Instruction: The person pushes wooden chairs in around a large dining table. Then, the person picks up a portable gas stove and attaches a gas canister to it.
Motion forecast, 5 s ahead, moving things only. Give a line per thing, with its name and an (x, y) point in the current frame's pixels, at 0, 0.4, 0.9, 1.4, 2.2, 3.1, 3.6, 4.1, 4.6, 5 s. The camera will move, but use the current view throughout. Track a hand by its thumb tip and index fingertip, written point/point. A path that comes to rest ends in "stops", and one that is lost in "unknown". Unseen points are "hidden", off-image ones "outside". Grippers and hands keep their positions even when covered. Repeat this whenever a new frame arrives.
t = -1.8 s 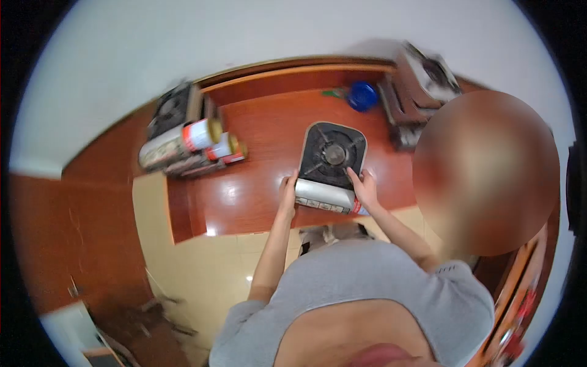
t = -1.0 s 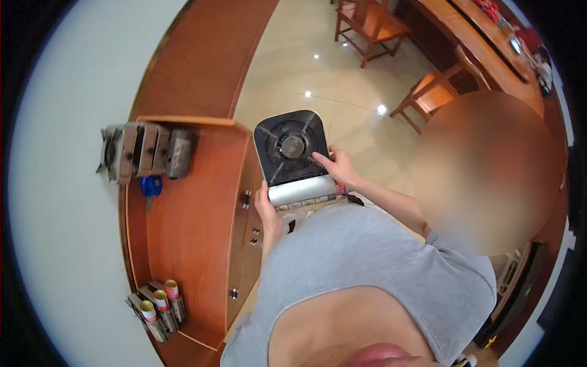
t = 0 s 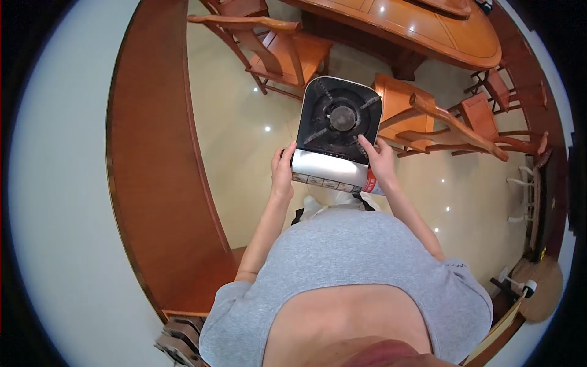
black portable gas stove with canister: (338, 136) (221, 283) (159, 188) (192, 41) outside outside hidden hidden hidden hidden
left hand: (289, 147)/(293, 152) (216, 271)/(217, 265) (161, 186)/(163, 179) (191, 49)/(192, 52) outside (188, 15)/(190, 20) (161, 207)/(166, 206) (205, 249)/(209, 249) (193, 273)/(196, 275) (225, 296)/(229, 297)
right hand: (359, 141)/(364, 148) (246, 266)/(253, 264) (186, 178)/(192, 178) (218, 38)/(222, 44) outside (227, 9)/(230, 10) (152, 162)/(151, 160) (170, 188)/(166, 182) (190, 248)/(189, 245) (210, 295)/(208, 294)

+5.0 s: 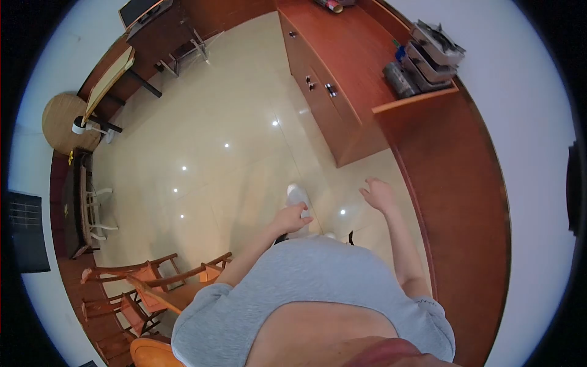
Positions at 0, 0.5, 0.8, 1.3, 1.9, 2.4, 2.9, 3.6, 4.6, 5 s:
left hand: (310, 217)/(304, 207) (235, 102)/(232, 100) (252, 68)/(249, 71) (264, 17)/(262, 21) outside/(248, 3) outside outside outside outside outside
right hand: (361, 193)/(369, 188) (265, 112)/(272, 109) (270, 62)/(275, 62) (284, 9)/(288, 11) outside outside outside outside outside outside

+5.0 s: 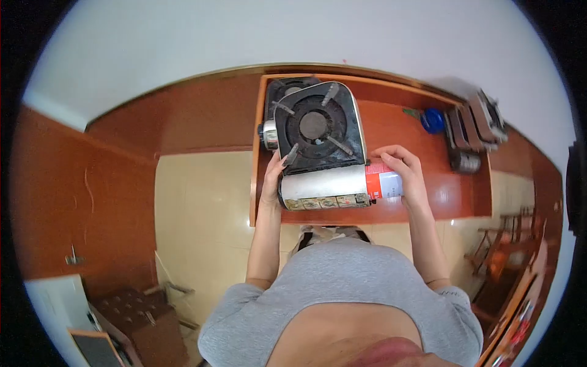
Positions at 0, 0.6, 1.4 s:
black portable gas stove with protruding canister: (323, 149) (392, 171) (505, 241)
left hand: (288, 159)/(293, 143) (422, 188)/(424, 173) (549, 250)/(545, 240)
right hand: (386, 156)/(378, 155) (482, 220)/(477, 216) unknown

